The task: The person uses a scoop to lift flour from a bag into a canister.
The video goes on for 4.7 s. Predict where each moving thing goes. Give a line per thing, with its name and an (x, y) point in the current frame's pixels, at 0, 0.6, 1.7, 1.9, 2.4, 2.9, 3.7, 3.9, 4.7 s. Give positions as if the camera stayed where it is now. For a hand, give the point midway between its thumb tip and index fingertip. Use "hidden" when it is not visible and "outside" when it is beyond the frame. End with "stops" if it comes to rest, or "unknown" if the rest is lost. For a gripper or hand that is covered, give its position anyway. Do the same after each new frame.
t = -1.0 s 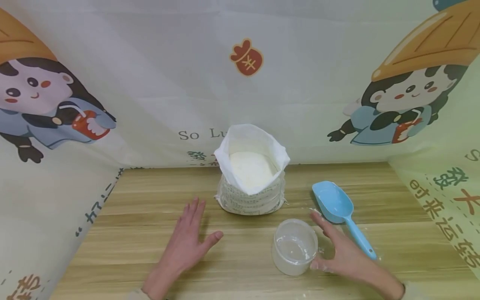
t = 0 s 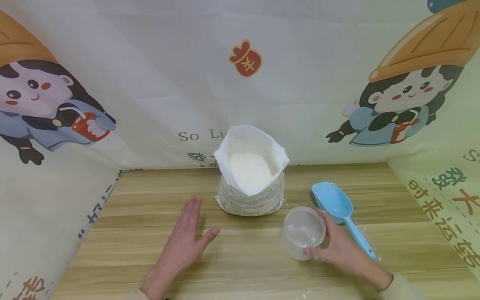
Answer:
light blue plastic scoop: (337, 209) (337, 209) (337, 209) (337, 209) (337, 209) (335, 208) (341, 198) (352, 190) (351, 169)
right hand: (297, 223) (311, 215) (350, 197) (352, 195) (337, 207) (333, 215) (345, 212) (356, 207) (361, 182)

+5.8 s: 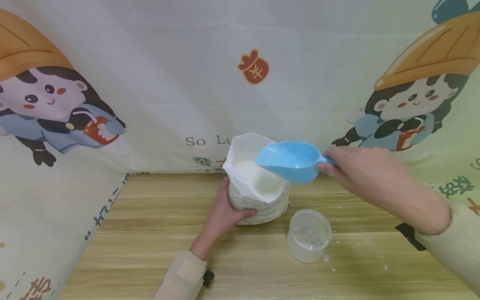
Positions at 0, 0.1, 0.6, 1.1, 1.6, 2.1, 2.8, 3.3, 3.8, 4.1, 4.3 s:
light blue plastic scoop: (295, 162) (289, 163) (276, 172) (277, 179) (274, 181) (270, 180) (263, 177) (265, 171) (269, 166) (271, 163) (272, 162)
right hand: (315, 171) (309, 170) (288, 170) (281, 170) (275, 175) (271, 176) (266, 178) (273, 173) (281, 172) (285, 173) (286, 172)

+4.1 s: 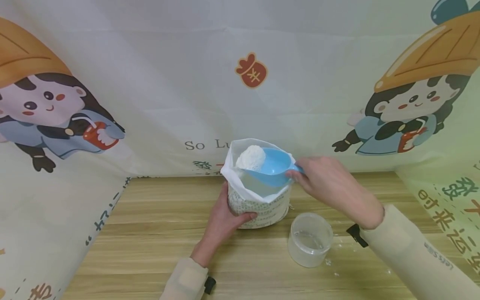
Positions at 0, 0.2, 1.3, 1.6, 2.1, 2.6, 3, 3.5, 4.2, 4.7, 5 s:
light blue plastic scoop: (270, 167) (271, 166) (276, 163) (284, 160) (307, 160) (332, 169) (345, 182) (352, 202) (355, 220) (351, 223) (349, 223)
right hand: (285, 176) (286, 176) (290, 177) (300, 175) (320, 175) (343, 182) (354, 192) (361, 208) (365, 221) (362, 222) (360, 221)

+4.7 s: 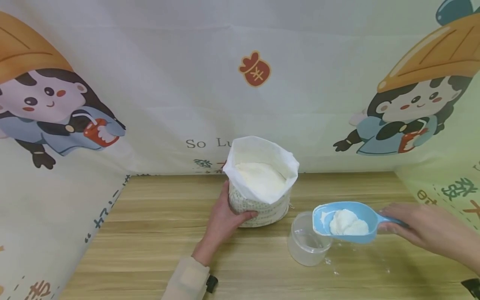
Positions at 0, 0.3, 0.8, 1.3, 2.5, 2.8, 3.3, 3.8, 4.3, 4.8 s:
light blue plastic scoop: (351, 223) (349, 222) (347, 223) (344, 223) (338, 222) (336, 222) (334, 222) stops
right hand: (362, 222) (361, 221) (356, 220) (355, 218) (344, 215) (342, 214) (338, 214) (336, 215) (338, 212) (341, 210)

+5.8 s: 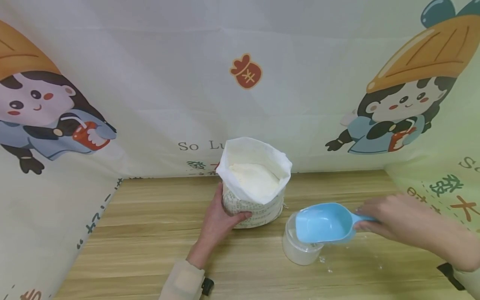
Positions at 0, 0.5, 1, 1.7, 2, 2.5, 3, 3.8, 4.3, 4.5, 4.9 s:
light blue plastic scoop: (330, 223) (337, 220) (337, 206) (330, 185) (317, 179) (290, 168) (273, 170) (269, 180) (273, 186) stops
right hand: (341, 222) (347, 222) (348, 211) (339, 192) (330, 183) (308, 173) (289, 172) (280, 177) (278, 177) stops

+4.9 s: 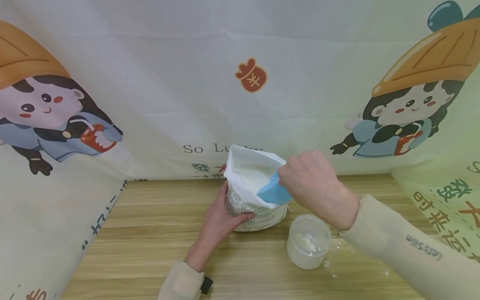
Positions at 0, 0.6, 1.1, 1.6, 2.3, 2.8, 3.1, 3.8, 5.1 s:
light blue plastic scoop: (275, 189) (272, 189) (271, 188) (269, 185) (267, 184) (267, 183) (269, 183) (270, 178) (286, 168)
right hand: (281, 182) (281, 182) (278, 185) (276, 186) (277, 186) (281, 186) (282, 188) (283, 185) (302, 180)

